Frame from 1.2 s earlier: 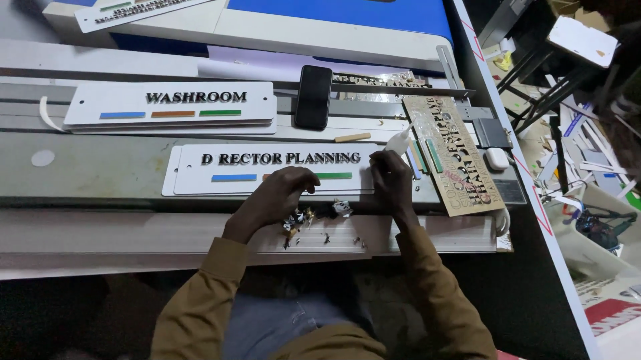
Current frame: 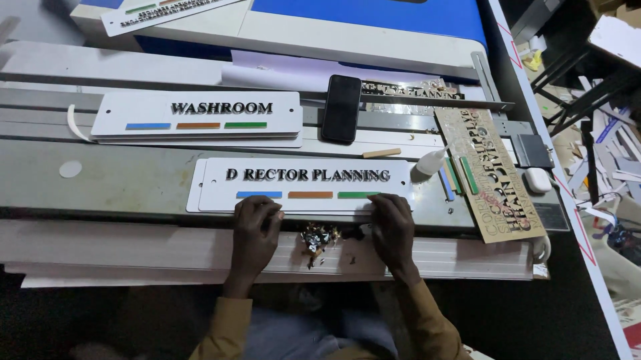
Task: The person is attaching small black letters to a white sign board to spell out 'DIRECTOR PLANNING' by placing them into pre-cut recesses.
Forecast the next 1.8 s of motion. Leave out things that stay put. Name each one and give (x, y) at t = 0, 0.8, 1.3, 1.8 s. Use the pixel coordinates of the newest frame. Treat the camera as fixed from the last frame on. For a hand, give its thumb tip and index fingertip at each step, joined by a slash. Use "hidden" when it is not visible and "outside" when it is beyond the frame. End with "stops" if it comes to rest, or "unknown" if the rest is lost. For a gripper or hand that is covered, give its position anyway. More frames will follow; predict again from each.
right hand: (376, 209)/(368, 197) (425, 200)/(434, 184) (418, 196)/(426, 177) (413, 200)/(419, 177)

